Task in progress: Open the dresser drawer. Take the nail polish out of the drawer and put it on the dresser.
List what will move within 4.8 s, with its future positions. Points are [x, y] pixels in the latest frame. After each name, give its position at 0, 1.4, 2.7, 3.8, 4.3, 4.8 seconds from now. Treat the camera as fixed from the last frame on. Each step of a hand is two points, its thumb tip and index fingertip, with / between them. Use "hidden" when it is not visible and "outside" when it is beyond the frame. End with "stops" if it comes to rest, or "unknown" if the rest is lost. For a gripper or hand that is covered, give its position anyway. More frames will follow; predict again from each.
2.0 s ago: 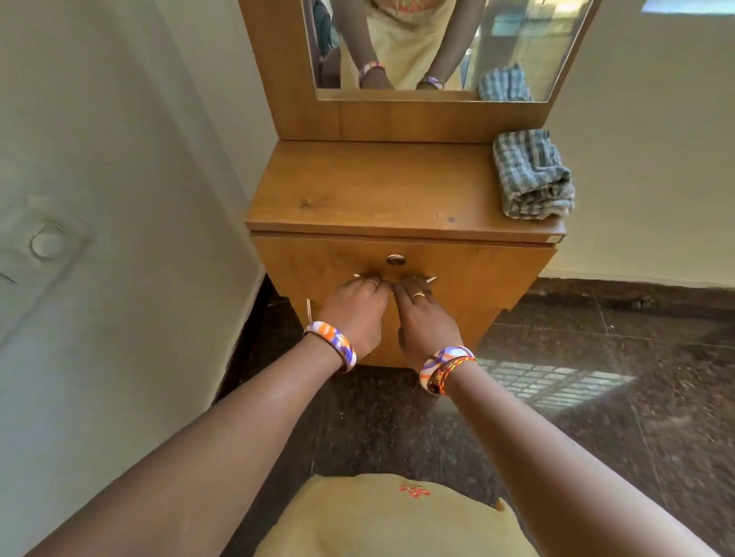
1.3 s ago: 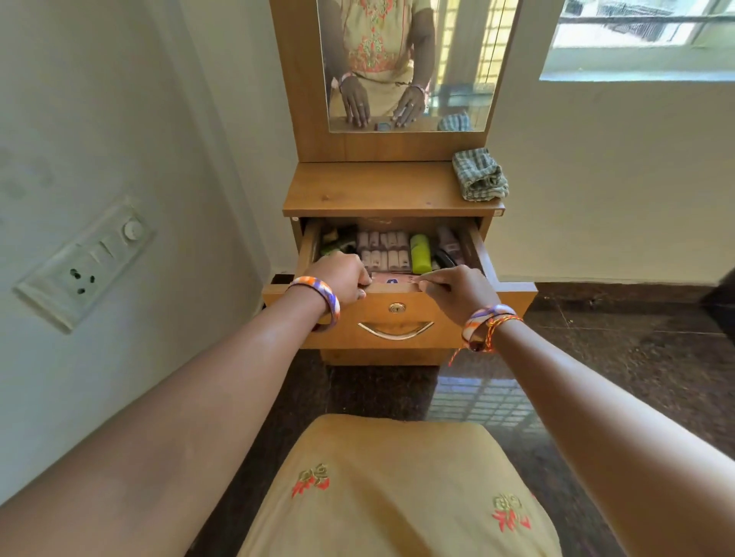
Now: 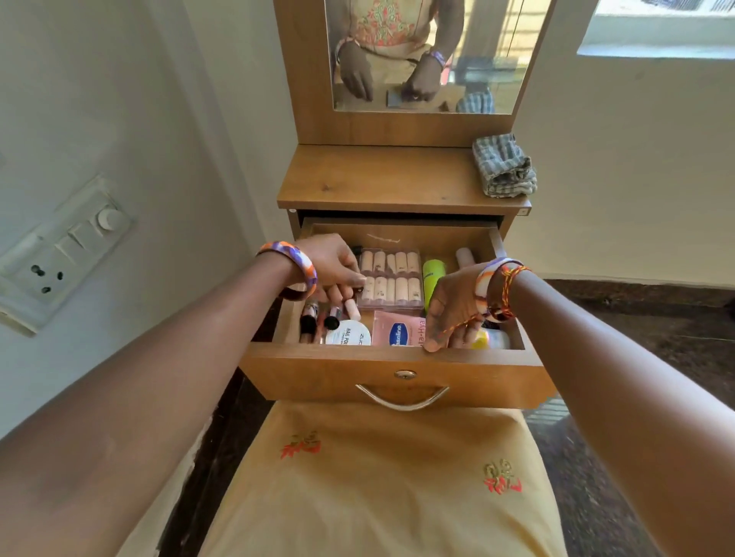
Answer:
yellow nail polish with black cap: hidden hidden [311, 133] [305, 111] stops
beige nail polish with black cap: hidden hidden [330, 132] [315, 109] stops
green nail polish with black cap: hidden hidden [330, 278] [330, 278] [333, 255] [337, 231]
dark nail polish with white cap: [350, 306] [350, 306] [350, 306] [350, 306] [350, 306] [346, 288]
left hand: [366, 279]/[360, 290] [341, 221]/[345, 208] [310, 148]/[299, 130] [326, 197]/[327, 196] [329, 287]/[337, 275] [334, 235]/[339, 224]
right hand: [429, 349]/[431, 346] [351, 227]/[349, 224] [333, 159]/[339, 149] [340, 178]/[349, 206] [345, 306]/[360, 297] [343, 285]/[364, 283]

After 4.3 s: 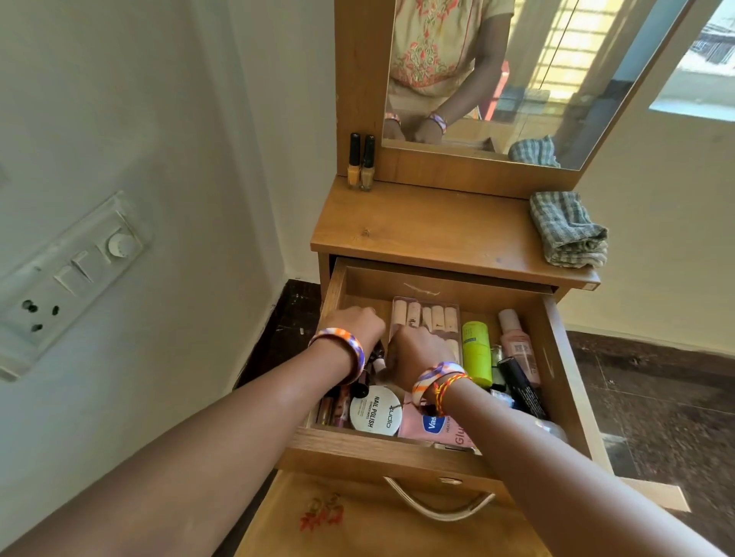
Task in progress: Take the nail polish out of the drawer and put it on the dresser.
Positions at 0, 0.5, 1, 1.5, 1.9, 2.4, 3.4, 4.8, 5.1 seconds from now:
green nail polish with black cap: [366, 312] [374, 286] [346, 169] [351, 170] [353, 174] [353, 160] stops
dark nail polish with white cap: [378, 358] [377, 349] [389, 194] [368, 182] [367, 184] [371, 164] stops
clear nail polish with black cap: [335, 371] [335, 371] [335, 371] [335, 371] [335, 371] [335, 371] [370, 291] [351, 188] [351, 187]
clear pinkish nail polish with black cap: [359, 386] [359, 386] [359, 386] [359, 386] [359, 386] [359, 386] [394, 311] [372, 190] [372, 190]
left hand: [357, 345]/[366, 330] [371, 290]/[377, 277] [354, 163]/[342, 161] [356, 161]/[345, 165] [357, 164]/[346, 168] [363, 179]/[356, 164] [382, 299]/[382, 274] [347, 194]/[337, 172] [349, 208]/[326, 172]
right hand: [374, 372]/[391, 361] [375, 349]/[398, 349] [397, 177]/[412, 184] [365, 156]/[374, 154] [362, 150]/[376, 143] [369, 168]/[384, 167] [395, 325]/[383, 309] [367, 202]/[376, 184] [373, 211]/[384, 197]

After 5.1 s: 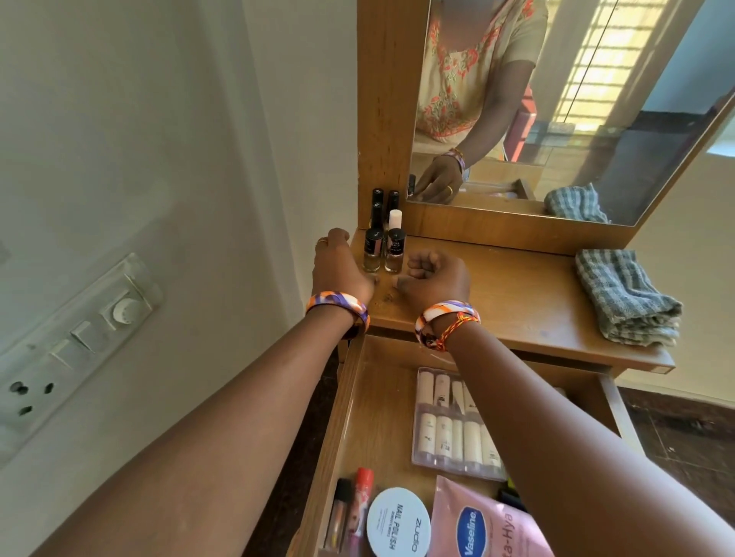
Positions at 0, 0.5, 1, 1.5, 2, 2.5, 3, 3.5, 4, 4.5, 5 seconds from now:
lip balm with orange cap: [359, 505] [359, 505] [357, 506] [368, 364] [361, 337] [354, 278] [370, 258] [377, 258] stops
peach lip gloss with black cap: [339, 513] [339, 513] [339, 513] [340, 496] [354, 508] [427, 337] [401, 270] [392, 267] [410, 259] [394, 271] [394, 269]
left hand: [370, 270]/[345, 230] [367, 475]/[366, 452] [366, 502]/[368, 462] [360, 347]/[373, 342] [358, 330]/[364, 326] [360, 286]/[357, 265] [376, 259]/[365, 235] [372, 272]/[362, 252] [378, 283]/[365, 266] stops
right hand: [396, 272]/[409, 256] [410, 417]/[400, 408] [406, 483]/[397, 455] [345, 494]/[340, 456] [349, 509]/[348, 477] [421, 360]/[430, 358] [388, 285]/[394, 284] [381, 280]/[390, 280] [415, 261]/[423, 256] [389, 267]/[402, 257] [387, 279]/[395, 277]

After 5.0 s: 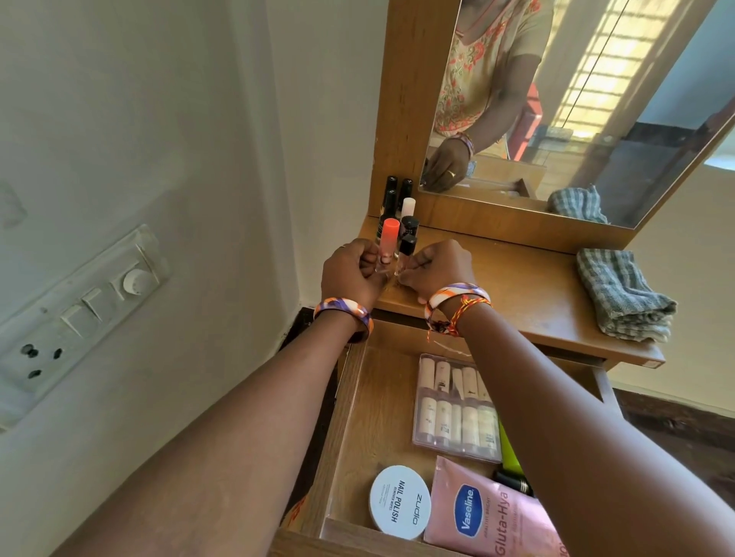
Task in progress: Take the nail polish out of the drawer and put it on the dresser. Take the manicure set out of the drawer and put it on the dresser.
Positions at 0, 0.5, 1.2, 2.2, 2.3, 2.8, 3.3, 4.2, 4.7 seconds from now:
clear manicure set box: [457, 408] [457, 408] [461, 414] [455, 396] [461, 394] [500, 338] [477, 311] [468, 261] [467, 257]
left hand: [388, 262]/[377, 246] [393, 290]/[367, 260] [441, 419]/[424, 406] [422, 414]/[414, 407] [428, 412]/[420, 403] [477, 337]/[461, 338] [456, 337]/[446, 312] [440, 297]/[444, 254] [444, 304]/[449, 252]
right hand: [397, 264]/[404, 264] [418, 308]/[429, 304] [497, 431]/[501, 414] [494, 453]/[519, 461] [498, 451]/[508, 470] [557, 374]/[548, 368] [530, 355]/[527, 355] [501, 289]/[503, 266] [501, 296]/[503, 257]

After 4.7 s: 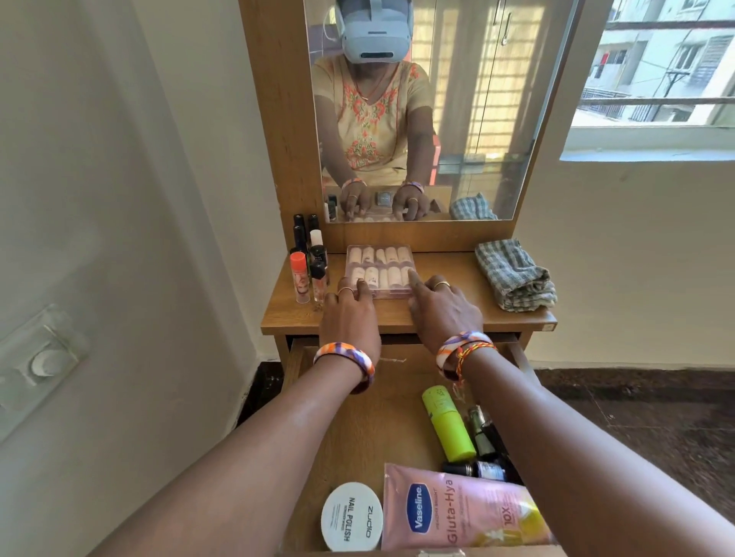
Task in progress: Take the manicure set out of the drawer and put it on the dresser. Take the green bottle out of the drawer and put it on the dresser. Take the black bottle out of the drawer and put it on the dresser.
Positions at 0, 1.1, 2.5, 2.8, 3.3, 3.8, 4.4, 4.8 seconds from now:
lime green bottle: [448, 424] [457, 363] [425, 236] stops
black cylindrical bottle: [497, 444] [497, 444] [497, 444] [497, 444] [493, 429] [497, 417] [450, 363] [448, 324]
left hand: [364, 316]/[359, 269] [432, 383]/[426, 338] [433, 289]/[433, 271] [471, 381]/[470, 364] [498, 445]/[491, 412] [497, 442]/[488, 405] [452, 382]/[451, 355] [453, 341]/[443, 309]
right hand: [412, 297]/[408, 263] [441, 362]/[460, 330] [436, 280]/[434, 266] [482, 360]/[477, 349] [502, 429]/[493, 406] [475, 396]/[474, 377] [457, 402]/[450, 363] [444, 358]/[443, 337]

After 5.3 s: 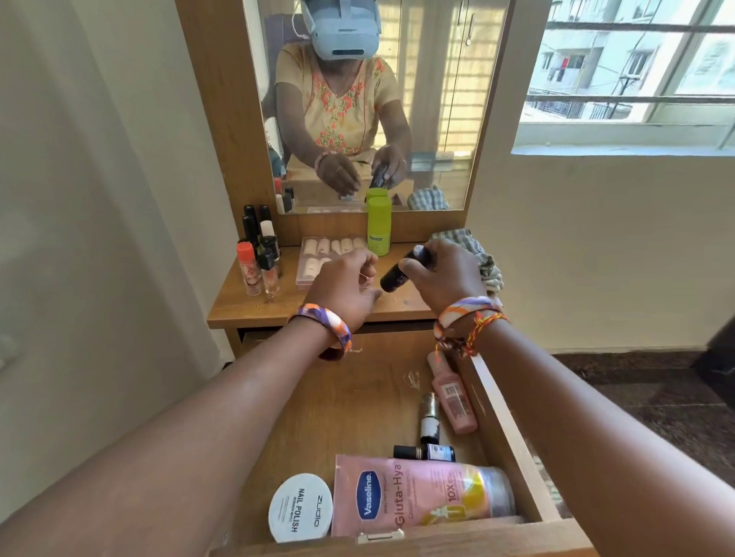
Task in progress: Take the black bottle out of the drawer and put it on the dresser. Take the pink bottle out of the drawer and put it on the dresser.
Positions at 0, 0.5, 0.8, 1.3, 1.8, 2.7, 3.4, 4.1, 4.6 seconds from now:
black cylindrical bottle: [405, 269] [391, 248] [399, 239] [398, 226] stops
small pink bottle: [452, 394] [452, 394] [452, 394] [452, 394] [452, 394] [441, 362] [418, 361] [434, 315] [411, 276]
small white and silver bottle: [430, 418] [430, 418] [430, 418] [430, 418] [430, 418] [415, 395] [377, 376] [351, 293] [376, 267]
left hand: [378, 288]/[377, 257] [354, 271]/[359, 249] [365, 272]/[360, 248] [368, 268]/[361, 241] [386, 317]/[385, 291] [411, 406]/[400, 406] [372, 377]/[376, 368] [349, 296]/[346, 282] [376, 262]/[371, 246]
right hand: [405, 259]/[413, 263] [380, 269]/[393, 255] [397, 261]/[416, 242] [397, 246]/[409, 239] [389, 294]/[400, 270] [448, 380]/[444, 371] [427, 372]/[424, 356] [438, 318]/[446, 308] [406, 316]/[409, 293]

